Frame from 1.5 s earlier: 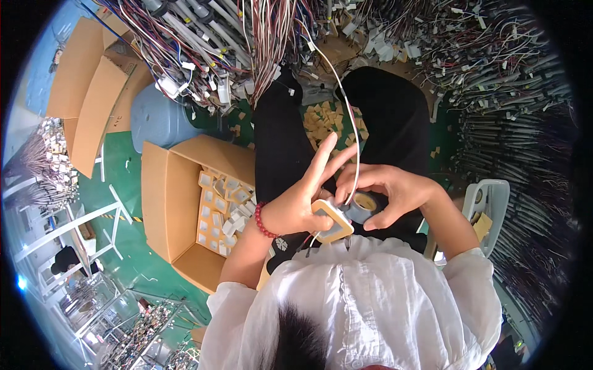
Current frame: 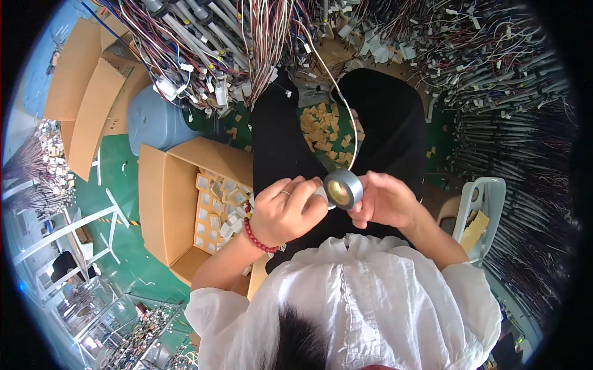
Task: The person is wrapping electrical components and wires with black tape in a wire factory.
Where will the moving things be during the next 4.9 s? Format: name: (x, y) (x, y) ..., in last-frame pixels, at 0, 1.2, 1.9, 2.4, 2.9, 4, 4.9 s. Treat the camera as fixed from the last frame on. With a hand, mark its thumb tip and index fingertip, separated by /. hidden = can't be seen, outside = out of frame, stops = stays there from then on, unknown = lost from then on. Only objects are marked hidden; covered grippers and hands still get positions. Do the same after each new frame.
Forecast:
gray tape roll: (342, 189) (358, 214) (347, 193) (343, 195) (325, 173) (436, 141) (408, 162)
white plastic housing with yellow rim: (322, 196) (322, 207) (326, 212) (324, 216) (316, 205) (341, 124) hidden
red and white wire lead: (350, 116) (350, 120) (350, 121) (343, 121) (335, 112) (370, 49) hidden
left hand: (315, 192)/(309, 200) (313, 200)/(304, 205) (316, 206)/(307, 210) (317, 207)/(305, 212) (310, 198)/(302, 203) (334, 134)/(324, 110) (278, 57)/(275, 57)
right hand: (372, 171)/(340, 192) (367, 230)/(345, 206) (354, 220)/(336, 175) (368, 169)/(349, 183) (373, 155)/(354, 191) (426, 141)/(427, 138) (401, 161)/(404, 144)

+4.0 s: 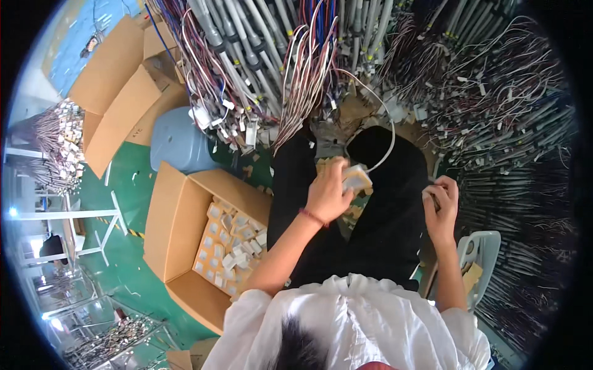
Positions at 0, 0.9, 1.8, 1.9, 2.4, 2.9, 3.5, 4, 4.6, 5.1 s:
gray tape roll: (435, 200) (410, 217) (415, 211) stops
red and white wire lead: hidden hidden (332, 75) (335, 83) (303, 139) (358, 166) (354, 155) (366, 153) (398, 167) (409, 183)
left hand: (349, 188)/(344, 166) (309, 110)/(306, 109) (316, 135)/(310, 127) (325, 133)/(316, 118) (253, 184)/(254, 183) (310, 237)/(316, 242) (246, 209)/(242, 209) (241, 208)/(238, 207) (328, 265)/(294, 245) (337, 261)/(300, 245)
right hand: (427, 200)/(429, 197) (404, 216)/(408, 202) (333, 86)/(332, 86) (337, 93)/(336, 90) (363, 86)/(353, 82) (318, 217)/(316, 221) (318, 212)/(318, 211) (319, 210)/(321, 205) (321, 237)/(323, 229) (332, 251)/(335, 247)

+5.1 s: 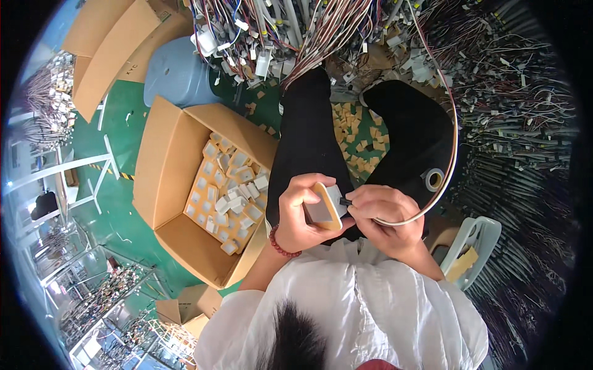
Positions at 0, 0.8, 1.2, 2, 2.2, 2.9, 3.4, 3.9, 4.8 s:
red and white wire lead: (455, 148) (447, 143) (448, 141) (418, 114) (422, 118) (359, 96) (372, 95) (389, 96) (402, 96)
white plastic housing with yellow rim: (326, 205) (326, 206) (325, 208) (346, 197) (344, 196) (343, 172) (352, 125) (366, 127) (385, 138)
left hand: (351, 222)/(315, 199) (343, 211)/(325, 183) (346, 218)/(333, 182) (344, 198)/(341, 183) (339, 197)/(344, 187) (337, 184)/(338, 182) (336, 189)/(341, 189) (338, 193)/(348, 189) (305, 159)/(355, 151)
right hand: (352, 212)/(360, 208) (353, 214)/(358, 207) (356, 219)/(359, 212) (359, 177)/(357, 177) (353, 182)/(353, 181) (346, 175)/(353, 146) (364, 164)/(365, 156) (356, 170)/(350, 168) (354, 174)/(351, 175)

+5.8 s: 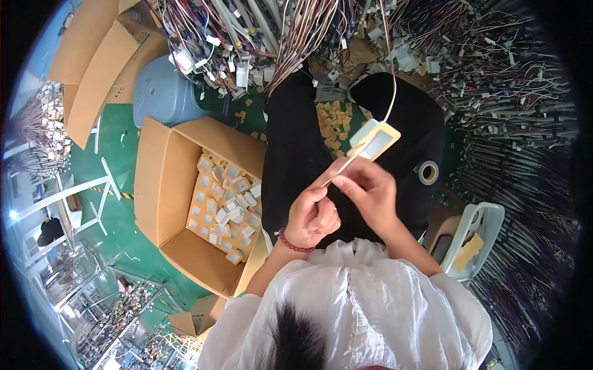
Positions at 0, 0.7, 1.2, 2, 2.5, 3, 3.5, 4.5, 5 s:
red and white wire lead: (395, 92) (362, 97) (364, 95) (379, 84) (380, 77) (370, 85) (372, 83) (377, 87) (381, 90)
white plastic housing with yellow rim: (373, 140) (344, 144) (355, 148) (358, 141) (361, 137) (351, 137) (354, 138) (361, 140) (366, 143)
dark gray foam pad: hidden hidden hidden hidden (492, 222) (349, 174) (349, 176) (357, 168) (357, 169)
left hand: (320, 191)/(339, 162) (297, 213)/(318, 182) (302, 194)/(297, 168) (344, 172)/(350, 174) (342, 175)/(350, 169) (334, 176)/(344, 173) (334, 177)/(346, 174) (346, 176)/(350, 173) (349, 178)/(351, 174)
right hand: (340, 177)/(345, 169) (338, 179)/(330, 172) (338, 188)/(344, 184) (475, 229)/(477, 228) (489, 223)/(491, 218) (360, 187)/(358, 178) (360, 181)/(356, 181) (356, 177)/(359, 179) (360, 174)/(361, 176)

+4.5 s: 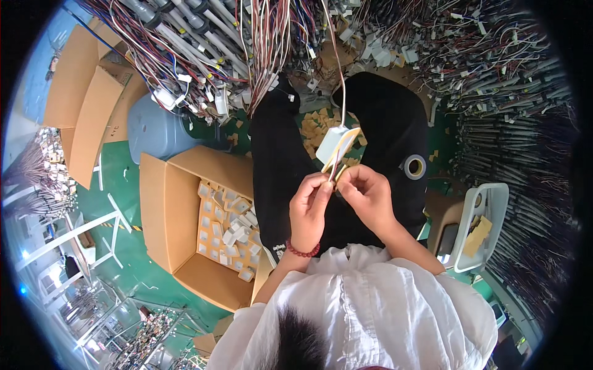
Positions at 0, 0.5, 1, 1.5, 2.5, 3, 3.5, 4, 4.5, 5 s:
red and white wire lead: (344, 92) (348, 94) (334, 90) (337, 86) (328, 83) (319, 82) (320, 81) (331, 73) (320, 79) (316, 75)
white plastic housing with yellow rim: (337, 147) (342, 149) (328, 143) (331, 142) (326, 124) (321, 127) (322, 125) (323, 120) (322, 126) (323, 136)
dark gray foam pad: (338, 176) (338, 177) (328, 175) (331, 175) (316, 167) (317, 169) (318, 169) (322, 171) (330, 175) (332, 179)
left hand: (328, 186)/(332, 182) (331, 187)/(333, 182) (312, 177)/(319, 174) (314, 177)/(321, 172) (314, 182)/(321, 181) (313, 183)/(319, 180) (314, 183)/(320, 181) (317, 185)/(323, 186) (333, 190)/(333, 190) (297, 120)/(324, 108)
right hand: (338, 185)/(342, 186) (341, 181)/(343, 183) (362, 176)/(363, 176) (342, 173)/(340, 172) (330, 161)/(325, 167) (332, 166)/(329, 171) (333, 166)/(329, 170) (349, 169)/(328, 169) (334, 173)/(321, 170) (344, 177)/(333, 175)

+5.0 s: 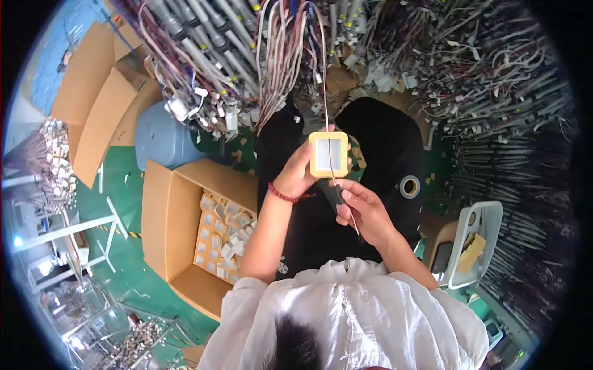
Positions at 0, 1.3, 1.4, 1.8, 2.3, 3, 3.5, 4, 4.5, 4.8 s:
gray tape roll: (409, 187) (409, 187) (409, 187) (409, 187) (409, 187) (409, 187) (379, 213) (368, 224) (354, 221) (358, 226)
red and white wire lead: (325, 97) (344, 140) (347, 141) (371, 135) (365, 130) (337, 130) (356, 135) (348, 139) (351, 145) (351, 146)
white plastic housing with yellow rim: (328, 154) (330, 229) (331, 229) (335, 235) (332, 221) (331, 216) (342, 210) (330, 217) (332, 240) (330, 240)
left hand: (306, 139)/(330, 129) (335, 230)/(304, 179) (336, 232)/(307, 179) (341, 230)/(331, 184) (341, 228)/(314, 176) (317, 201)/(321, 169) (359, 216)/(359, 201) (347, 218)/(348, 212) (342, 248)/(308, 166) (334, 244)/(312, 164)
right hand: (346, 193)/(336, 191) (336, 217)/(330, 208) (339, 219)/(332, 211) (342, 216)/(341, 208) (345, 220)/(340, 210) (413, 203)/(418, 165) (378, 228)/(378, 196) (365, 239)/(365, 205) (358, 238)/(341, 208) (364, 247)/(341, 221)

